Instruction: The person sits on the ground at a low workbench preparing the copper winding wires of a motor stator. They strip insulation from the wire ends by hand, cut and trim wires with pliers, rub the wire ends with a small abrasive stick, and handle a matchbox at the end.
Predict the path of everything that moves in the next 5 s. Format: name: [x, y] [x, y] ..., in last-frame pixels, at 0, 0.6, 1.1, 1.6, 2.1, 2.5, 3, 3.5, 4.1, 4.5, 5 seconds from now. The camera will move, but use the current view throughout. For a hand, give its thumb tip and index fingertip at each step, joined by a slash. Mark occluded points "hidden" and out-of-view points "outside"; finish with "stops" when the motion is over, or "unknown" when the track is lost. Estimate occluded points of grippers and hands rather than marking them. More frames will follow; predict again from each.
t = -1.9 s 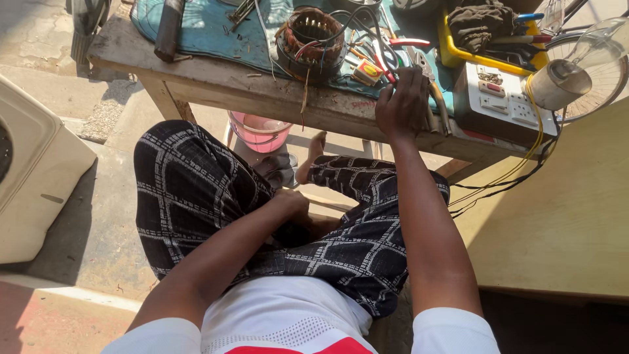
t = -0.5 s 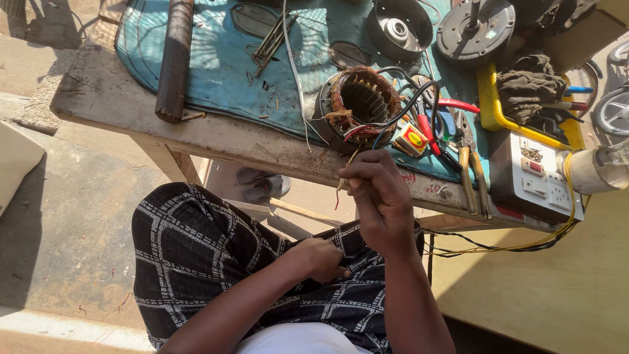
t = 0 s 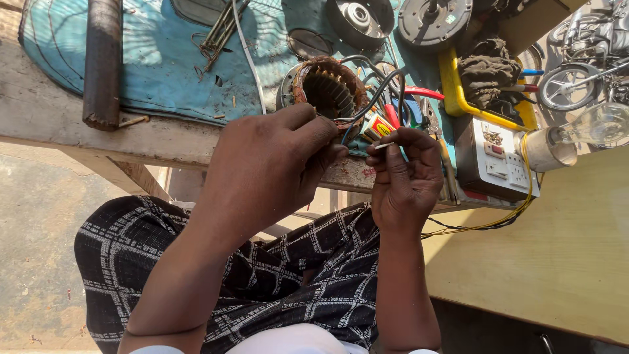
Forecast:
short white sleeve piece: [383, 146] [369, 130] [354, 133] [340, 133] [347, 135] [348, 137] [346, 135] [341, 131] [370, 165] [370, 179] hidden
left hand: [339, 157]/[326, 140] [335, 158]/[339, 127] [328, 155]/[329, 127] [325, 151]/[325, 122] [331, 154]/[337, 126] [330, 154]/[338, 127] [325, 151]/[331, 128] [326, 147]/[330, 126] [353, 174]/[359, 153] [358, 178]/[366, 177] [362, 204]/[373, 191]
right hand: [393, 148]/[402, 134] [378, 136]/[390, 127] [363, 137]/[374, 127] [341, 136]/[357, 124] [347, 146]/[373, 127] [354, 144]/[379, 126] [354, 142]/[380, 128] [346, 138]/[381, 122] [382, 159]/[403, 145] [370, 203]/[383, 184] [374, 203]/[377, 198]

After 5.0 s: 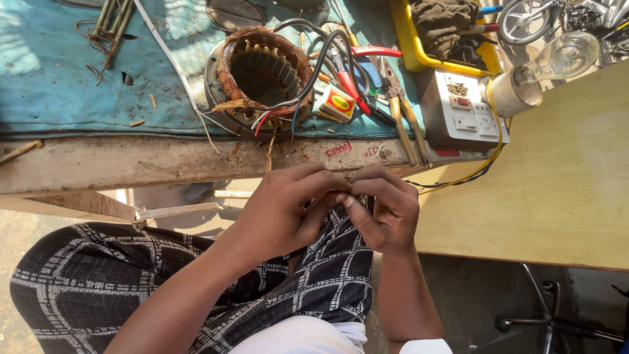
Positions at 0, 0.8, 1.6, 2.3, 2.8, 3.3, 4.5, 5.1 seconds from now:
red-handled wire cutters: [358, 71] [361, 68] [359, 193] [371, 214] [372, 217] [375, 215] [381, 87] [381, 87]
short white sleeve piece: hidden hidden [376, 232] [345, 193] [350, 206] [349, 206] hidden [343, 156]
left hand: [335, 200]/[344, 184] [332, 179]/[325, 171] [365, 225]/[362, 222] [335, 193]/[342, 187] [340, 205]/[342, 198] [339, 204]/[342, 199] [250, 186]/[257, 172] [307, 184]/[289, 173]
right hand: [348, 194]/[351, 188] [385, 51]/[383, 46] [381, 197]/[382, 178] [355, 221]/[368, 186] [369, 224]/[372, 181] [371, 222]/[375, 191] [392, 103]/[401, 92] [352, 164]/[353, 154]

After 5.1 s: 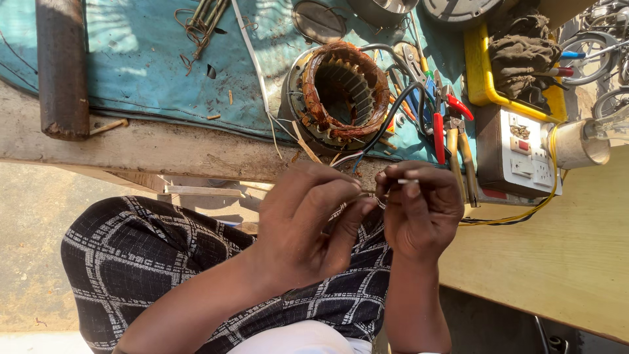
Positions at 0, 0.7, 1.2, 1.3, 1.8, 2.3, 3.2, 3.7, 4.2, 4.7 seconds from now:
short white sleeve piece: [408, 181] [374, 149] [354, 142] stops
left hand: [368, 203]/[357, 190] [349, 165]/[350, 135] [345, 159]/[345, 131] [346, 155]/[346, 129] [343, 157]/[340, 124] [322, 160]/[311, 117] [369, 195]/[387, 161] [352, 191]/[373, 165] [357, 197]/[376, 173] [358, 201]/[377, 174]
right hand: [406, 188]/[409, 178] [373, 155]/[396, 149] [354, 144]/[367, 146] [351, 143]/[363, 142] [359, 149]/[395, 133] [424, 185]/[444, 182] [384, 181]/[400, 183] [465, 115]/[468, 112] [427, 112]/[395, 85] [416, 106]/[417, 88]

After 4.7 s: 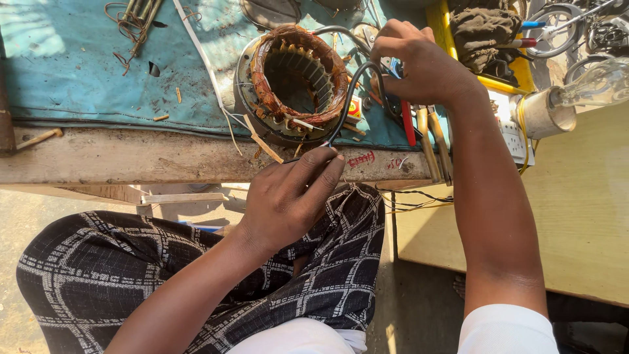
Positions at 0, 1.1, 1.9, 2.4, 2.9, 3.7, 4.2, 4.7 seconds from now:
tan sleeve tube: hidden [381, 217] [386, 228] [398, 202] [386, 190] [367, 170] [403, 176] [376, 199]
left hand: [325, 186]/[339, 156] [360, 205]/[365, 200] [367, 222]/[367, 224] [342, 239]/[325, 217] [344, 207]/[334, 194] [338, 177]/[358, 149] [330, 181]/[353, 151] [335, 185]/[352, 152]
right hand: [379, 86]/[378, 67] [375, 223]/[391, 209] [378, 232]/[390, 223] [415, 187]/[428, 179] [342, 170]/[352, 162] [356, 181]/[362, 170] [396, 192]/[399, 175] [379, 208]/[389, 200]

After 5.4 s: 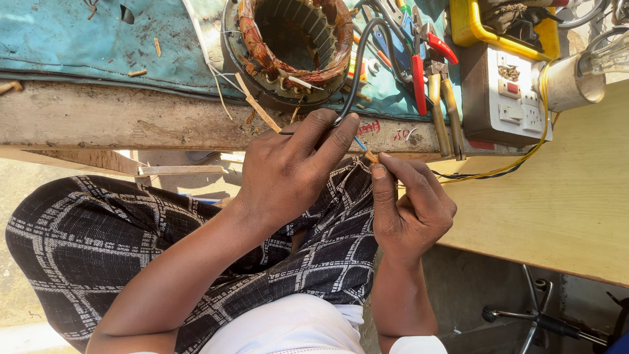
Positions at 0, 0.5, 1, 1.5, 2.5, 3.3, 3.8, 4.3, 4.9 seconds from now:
copper-wound motor stator with lead wires: [290, 41] [290, 41] [291, 44] [290, 42] [286, 42] [285, 41] [284, 41] [285, 42] [285, 57]
tan sleeve tube: [371, 157] [360, 144] [352, 132] [354, 143] [377, 107] [372, 96] stops
tan sleeve tube: hidden hidden hidden hidden hidden hidden hidden [416, 111] [361, 159]
left hand: [333, 150]/[351, 114] [332, 147]/[347, 102] [334, 152]/[345, 103] [331, 144]/[339, 99] [318, 155]/[348, 118] [315, 156]/[345, 120] [316, 155]/[343, 122] [317, 149]/[346, 116] [320, 149]/[345, 113]
right hand: [378, 165]/[388, 156] [363, 151]/[373, 143] [351, 142]/[363, 136] [349, 147]/[381, 140] [376, 112]/[382, 97] [407, 70]/[411, 65] [347, 52]/[354, 20] [408, 119]/[431, 111] [360, 166]/[371, 156]

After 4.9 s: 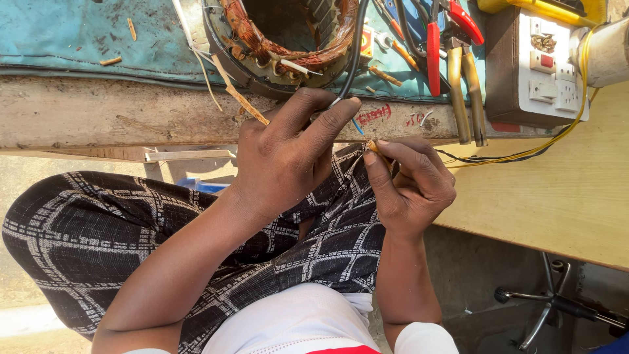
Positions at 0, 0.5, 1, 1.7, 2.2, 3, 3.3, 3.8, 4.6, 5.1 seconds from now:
tan sleeve tube: [372, 147] [378, 151] [377, 150] [357, 119] [351, 110] [348, 120] [349, 117] [351, 114] [360, 126] [361, 120]
left hand: [327, 137]/[354, 98] [329, 136]/[355, 99] [332, 134]/[356, 100] [336, 129]/[345, 79] [330, 136]/[348, 78] [338, 133]/[348, 80] [335, 136]/[349, 81] [333, 137]/[352, 81] [340, 130]/[352, 80] [346, 128]/[356, 80]
right hand: [370, 155]/[383, 143] [372, 154]/[386, 142] [373, 153]/[384, 141] [354, 122]/[364, 113] [350, 122]/[361, 111] [350, 131]/[354, 114] [357, 132]/[357, 114] [358, 127]/[358, 110] [356, 157]/[384, 141] [357, 133]/[371, 118]

